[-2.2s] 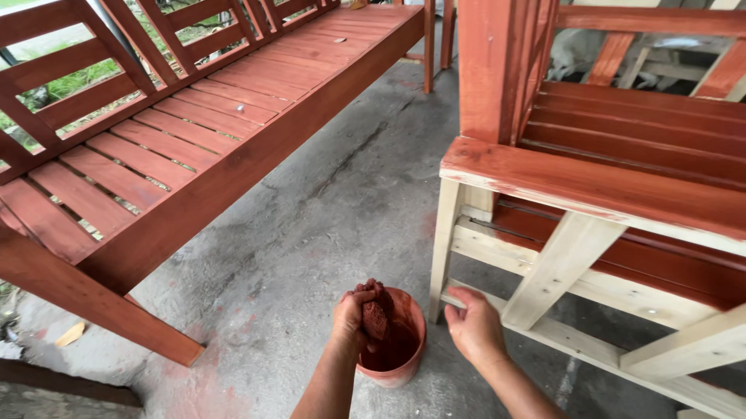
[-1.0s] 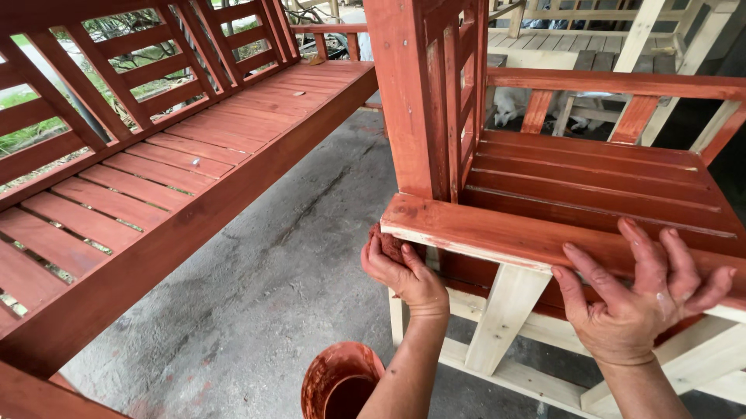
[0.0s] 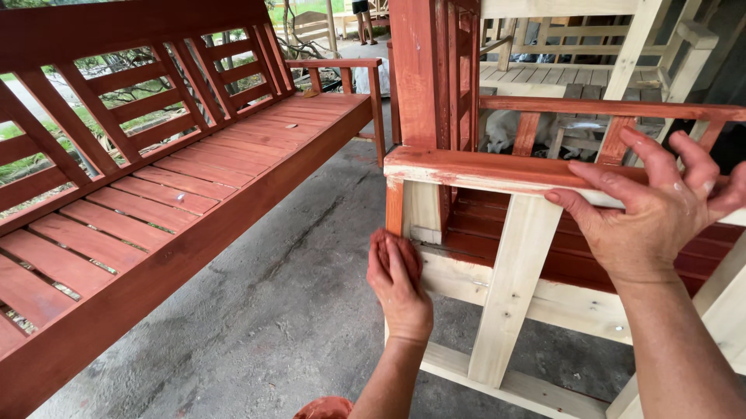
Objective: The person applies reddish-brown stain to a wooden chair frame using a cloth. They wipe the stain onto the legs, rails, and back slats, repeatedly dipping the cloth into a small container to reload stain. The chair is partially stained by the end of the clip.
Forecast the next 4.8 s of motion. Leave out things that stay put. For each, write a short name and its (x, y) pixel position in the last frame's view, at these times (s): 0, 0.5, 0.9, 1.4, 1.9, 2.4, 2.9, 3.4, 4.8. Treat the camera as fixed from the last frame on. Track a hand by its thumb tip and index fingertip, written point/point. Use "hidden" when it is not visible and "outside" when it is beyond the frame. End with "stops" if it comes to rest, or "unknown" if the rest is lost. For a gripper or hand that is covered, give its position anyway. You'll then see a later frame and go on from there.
stain-soaked cloth: (397, 253) (402, 177) (405, 219) (410, 220) (412, 206) (416, 172) (414, 192) (404, 289) (411, 233)
partly stained wooden armchair: (559, 233) (564, 214) (555, 217) (557, 194) (559, 183) (561, 176) (562, 172) (558, 171) (554, 139)
left hand: (403, 264)/(387, 234) (415, 172)/(402, 148) (410, 244)/(401, 208) (419, 223)/(404, 202) (423, 224)/(409, 194) (422, 183)/(408, 152) (419, 204)/(409, 177) (402, 293)/(392, 274) (413, 245)/(404, 218)
right hand: (549, 193)/(574, 169) (555, 157)/(581, 136) (574, 163)/(600, 128) (557, 148)/(634, 86) (506, 185)/(494, 170) (468, 208)/(476, 196) (466, 215)/(474, 188) (466, 210)/(474, 190) (498, 181)/(485, 149)

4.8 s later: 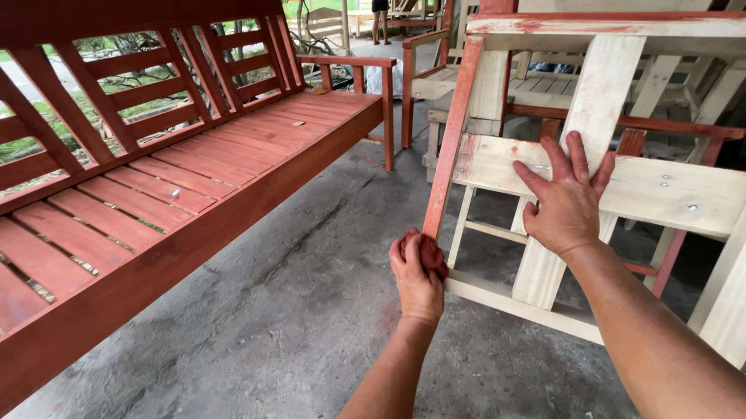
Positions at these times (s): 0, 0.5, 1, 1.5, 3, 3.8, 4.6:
stain-soaked cloth: (427, 254) (432, 253) (417, 321) (406, 336) (429, 248) (429, 244) (443, 263)
partly stained wooden armchair: (600, 169) (598, 151) (598, 147) (600, 152) (619, 168) (623, 177) (624, 179)
left hand: (427, 267)/(421, 237) (435, 259)/(429, 236) (421, 339)/(412, 305) (404, 351)/(395, 320) (462, 268)/(455, 259) (464, 265)/(455, 256) (480, 277)/(467, 273)
right hand: (528, 207)/(516, 170) (539, 198)/(530, 159) (543, 192)/(532, 158) (535, 197)/(526, 160) (534, 214)/(526, 172) (534, 223)/(525, 182) (535, 226)/(526, 182)

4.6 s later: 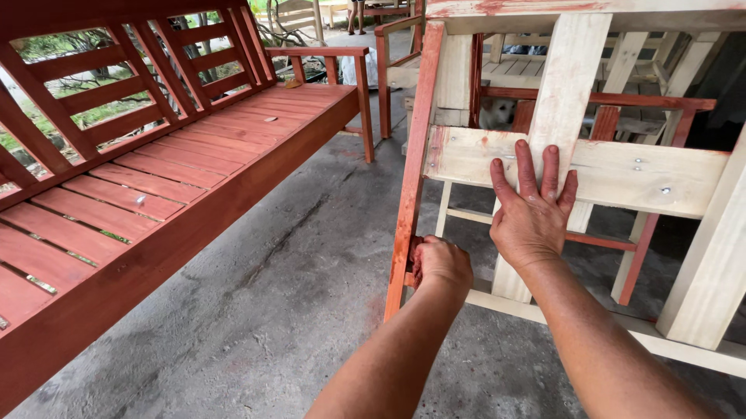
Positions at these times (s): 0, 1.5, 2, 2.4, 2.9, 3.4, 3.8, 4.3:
stain-soaked cloth: (420, 254) (451, 259) (479, 277) (480, 274) (468, 271) (483, 270) (478, 269) (412, 315)
left hand: (456, 265)/(443, 262) (461, 266)/(445, 257) (491, 274)/(493, 273) (483, 291)/(494, 285) (468, 267)/(468, 263) (483, 289)/(494, 287) (482, 283)/(492, 276) (426, 353)/(426, 345)

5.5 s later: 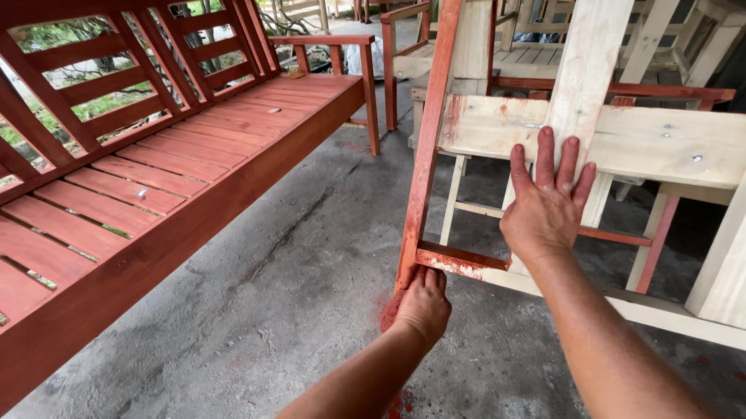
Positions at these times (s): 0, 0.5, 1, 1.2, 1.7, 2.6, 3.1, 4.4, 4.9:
stain-soaked cloth: (399, 305) (393, 341) (397, 303) (397, 322) (389, 376) (400, 326) (462, 264) (480, 245) (486, 240)
partly stained wooden armchair: (604, 130) (603, 133) (603, 130) (602, 129) (601, 132) (599, 135) (599, 126) (625, 107) (616, 106)
left hand: (438, 309)/(432, 291) (423, 364)/(419, 355) (441, 308)/(435, 296) (434, 337)/(427, 320) (425, 397)/(420, 387) (407, 332)/(407, 323) (490, 275)/(487, 256) (501, 211)/(504, 206) (496, 219)/(499, 210)
right hand: (515, 201)/(513, 148) (513, 207)/(512, 153) (517, 203)/(515, 149) (517, 202)/(514, 150) (515, 207)/(512, 156) (512, 209)/(512, 158) (527, 190)/(526, 144) (520, 167)/(511, 140) (514, 170)/(503, 143)

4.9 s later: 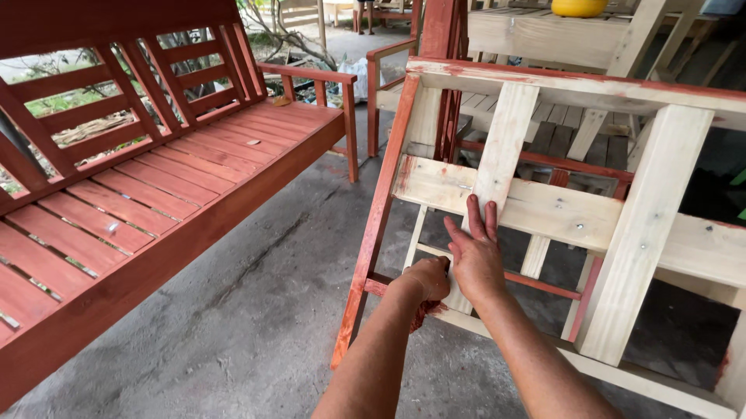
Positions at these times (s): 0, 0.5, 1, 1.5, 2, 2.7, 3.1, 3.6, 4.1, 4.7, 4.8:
stain-soaked cloth: (429, 300) (419, 307) (416, 171) (449, 193) (416, 189) (455, 187) (444, 206) (436, 203) (407, 182) (438, 214) (444, 215)
partly stained wooden armchair: (539, 204) (529, 207) (538, 213) stops
left hand: (438, 283)/(444, 271) (431, 302)/(434, 280) (413, 189)/(415, 169) (445, 214)/(450, 186) (425, 205)/(420, 182) (465, 197)/(473, 180) (441, 242)/(456, 218) (443, 232)/(441, 202) (414, 207)/(401, 178) (441, 247)/(445, 218) (451, 242)/(456, 222)
right hand: (452, 246)/(445, 221) (446, 248)/(489, 201) (448, 262)/(489, 216) (447, 262)/(487, 213) (464, 193)/(523, 149) (474, 195)/(522, 151) stops

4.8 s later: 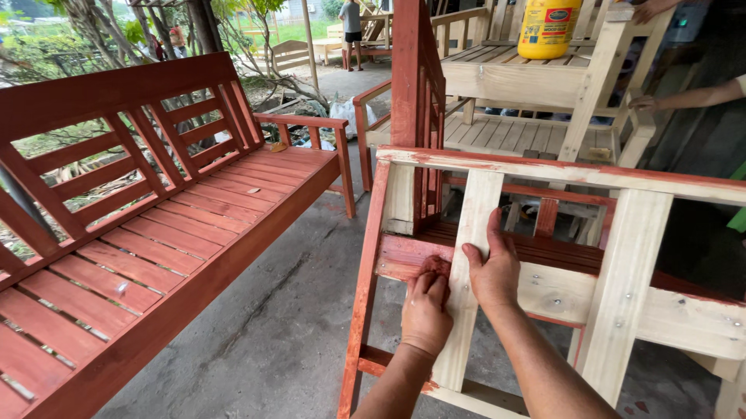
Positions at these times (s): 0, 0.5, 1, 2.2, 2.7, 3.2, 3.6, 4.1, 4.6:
stain-soaked cloth: (432, 270) (444, 220) (446, 232) (450, 249) (445, 286) (438, 320) (429, 358) (416, 379) (408, 375)
left hand: (442, 296)/(444, 276) (448, 214)/(444, 199) (458, 205)/(459, 188) (454, 251)/(450, 225) (447, 297)/(447, 275) (444, 328)/(444, 312) (433, 347)/(435, 339) (422, 359)/(416, 359) (414, 344)/(419, 333)

